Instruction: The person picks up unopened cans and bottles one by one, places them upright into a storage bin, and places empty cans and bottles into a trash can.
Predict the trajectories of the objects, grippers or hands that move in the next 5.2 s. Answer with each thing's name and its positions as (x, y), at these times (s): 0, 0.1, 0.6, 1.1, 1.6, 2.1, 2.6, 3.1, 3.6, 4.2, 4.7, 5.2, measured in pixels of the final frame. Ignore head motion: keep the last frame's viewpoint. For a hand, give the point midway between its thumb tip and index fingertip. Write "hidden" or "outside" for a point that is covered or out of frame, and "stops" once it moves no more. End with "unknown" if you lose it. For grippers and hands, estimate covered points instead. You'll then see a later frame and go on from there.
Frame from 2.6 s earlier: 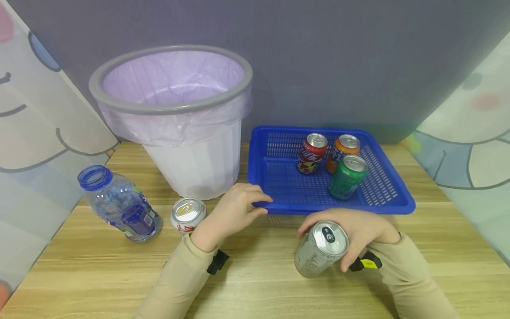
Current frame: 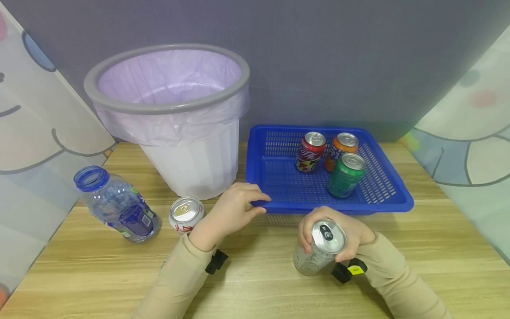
tall silver can: (319, 249) (319, 249) (322, 245) (324, 241) (327, 236) (329, 229) (337, 217) (340, 207) (344, 196) (340, 178) (333, 171) (329, 173)
right hand: (325, 256) (326, 255) (331, 248) (335, 243) (337, 235) (341, 222) (359, 204) (366, 190) (378, 174) (375, 156) (365, 151) (345, 151)

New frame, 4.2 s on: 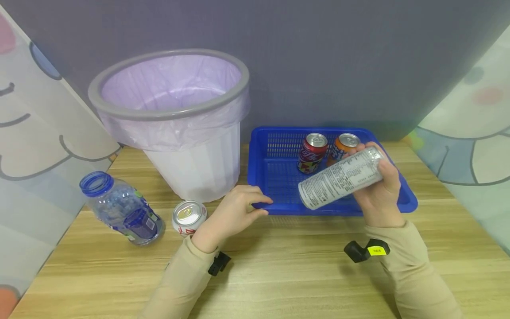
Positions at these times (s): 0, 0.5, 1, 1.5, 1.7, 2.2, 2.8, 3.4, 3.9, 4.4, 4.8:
tall silver can: (341, 179) (333, 172) (330, 174) (332, 178) (329, 179) (323, 178) stops
right hand: (375, 157) (365, 152) (345, 153) (334, 162) (329, 165) (322, 170) (322, 170) (325, 164) (324, 159) (328, 154) (329, 153)

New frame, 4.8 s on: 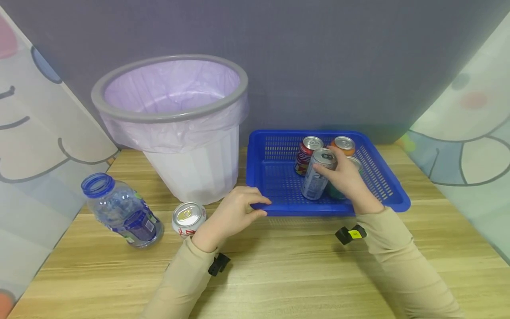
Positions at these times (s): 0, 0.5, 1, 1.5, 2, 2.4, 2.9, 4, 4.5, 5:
left hand: (269, 212) (270, 211) (270, 212) (270, 212) (269, 212) (270, 212) (268, 212) (198, 204) (189, 208) (190, 219)
right hand: (325, 155) (323, 157) (323, 155) (323, 155) (322, 169) (309, 199) (311, 212) stops

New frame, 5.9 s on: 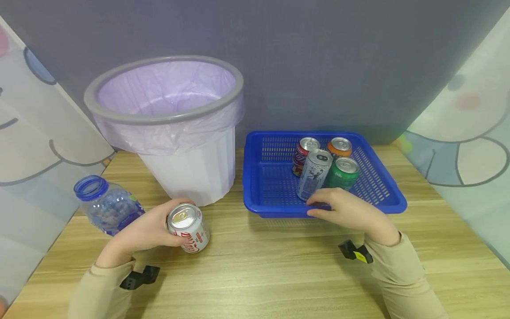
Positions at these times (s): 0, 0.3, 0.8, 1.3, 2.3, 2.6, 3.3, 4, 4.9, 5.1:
white Coca-Cola can: (189, 229) (189, 228) (189, 229) (190, 226) (207, 224) (213, 220) (227, 205) (244, 182) (269, 156) (275, 148)
left hand: (188, 227) (188, 228) (188, 227) (190, 225) (206, 222) (210, 218) (223, 201) (241, 176) (270, 145) (277, 139)

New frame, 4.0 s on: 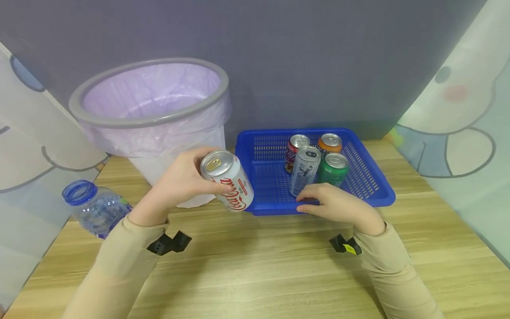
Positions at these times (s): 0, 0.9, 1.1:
white Coca-Cola can: (228, 181) (254, 154) (259, 146)
left hand: (228, 175) (258, 144) (264, 138)

